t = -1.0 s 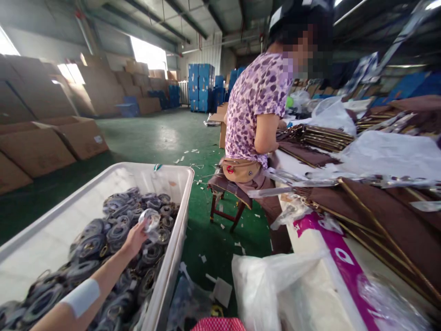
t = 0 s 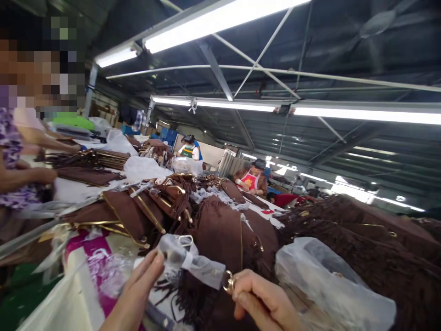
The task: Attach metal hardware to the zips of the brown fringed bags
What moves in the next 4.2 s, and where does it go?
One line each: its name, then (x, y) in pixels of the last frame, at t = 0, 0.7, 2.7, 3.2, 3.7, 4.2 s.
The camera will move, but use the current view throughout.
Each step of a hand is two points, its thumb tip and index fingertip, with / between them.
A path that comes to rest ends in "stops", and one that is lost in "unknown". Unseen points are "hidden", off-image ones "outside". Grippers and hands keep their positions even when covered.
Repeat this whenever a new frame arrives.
coiled grey strap with metal clasps: (176, 257) (248, 275) hidden outside stops
brown fringed bag with gold zip: hidden (263, 306) outside outside outside outside
left hand: (163, 258)/(169, 243) (244, 294)/(235, 297) outside (251, 330)/outside (249, 327)/outside (245, 324)/(254, 319)
right hand: (241, 292)/(240, 314) (270, 269)/(265, 283) unknown

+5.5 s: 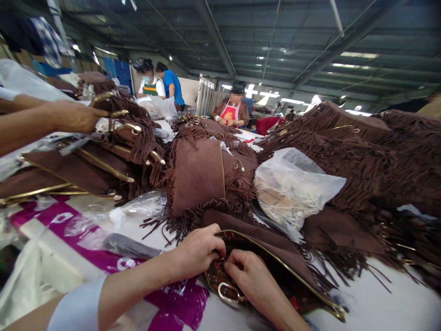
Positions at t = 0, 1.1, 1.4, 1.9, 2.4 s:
left hand: (216, 256)/(223, 260) (235, 265)/(235, 255) (248, 283)/(256, 282) (249, 281)/(245, 284) (243, 277)/(239, 269)
right hand: (227, 264)/(227, 276) (247, 266)/(242, 259) (257, 264)/(251, 242) (253, 266)/(246, 269) (259, 259)/(251, 265)

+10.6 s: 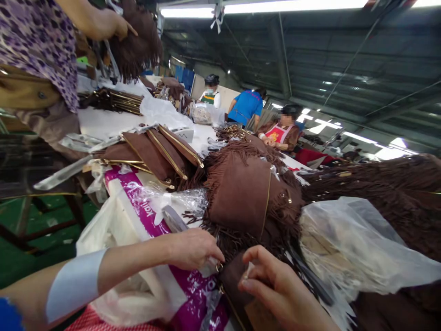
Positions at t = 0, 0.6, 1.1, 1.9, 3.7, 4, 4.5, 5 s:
brown fringed bag with gold zip: (245, 290) (244, 291) (243, 293) (251, 298) (260, 283) (260, 285) (264, 280) (265, 284)
brown paper hang tag with string: (247, 272) (230, 278) (225, 273) (224, 271) (223, 295) (224, 289) (218, 269) (221, 262)
left hand: (210, 258)/(223, 264) (214, 265)/(212, 267) (214, 265)/(210, 267) (217, 265)/(216, 268) (213, 275)/(217, 285) (218, 254)/(217, 257) (226, 239)/(225, 243) (222, 264)/(218, 265)
right hand: (245, 281)/(242, 274) (231, 270)/(228, 273) (234, 270)/(234, 280) (229, 273)/(221, 276) (227, 285)/(221, 297) (227, 286)/(221, 273) (223, 251)/(224, 265) (229, 251)/(231, 268)

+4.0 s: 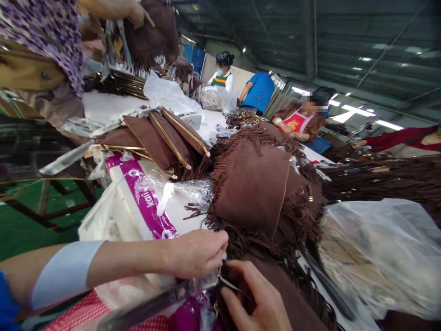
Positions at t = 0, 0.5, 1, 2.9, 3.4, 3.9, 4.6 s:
brown fringed bag with gold zip: (269, 292) (280, 293) (281, 297) hidden (270, 35) (182, 120) (154, 112)
brown fringed bag with gold zip: (258, 190) (258, 190) (258, 190) (258, 190) (258, 190) (258, 190) (269, 236)
brown paper hang tag with string: (227, 282) (222, 262) (226, 255) (199, 222) (208, 160) (172, 113) (172, 113)
left hand: (221, 254)/(221, 257) (231, 239)/(230, 244) (225, 267)/(220, 266) unknown
right hand: (231, 289)/(225, 275) (228, 252)/(227, 267) (234, 253)/(235, 270) unknown

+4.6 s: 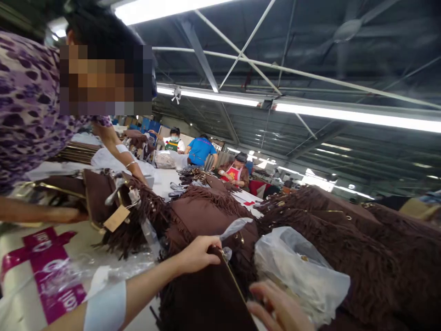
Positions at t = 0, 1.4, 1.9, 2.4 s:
brown fringed bag with gold zip: (210, 294) (239, 279) outside outside
left hand: (221, 261)/(223, 257) (206, 236)/(207, 234) (130, 316)/(156, 300) (111, 272)/(118, 276)
right hand: (250, 302)/(246, 291) (294, 321)/outside unknown

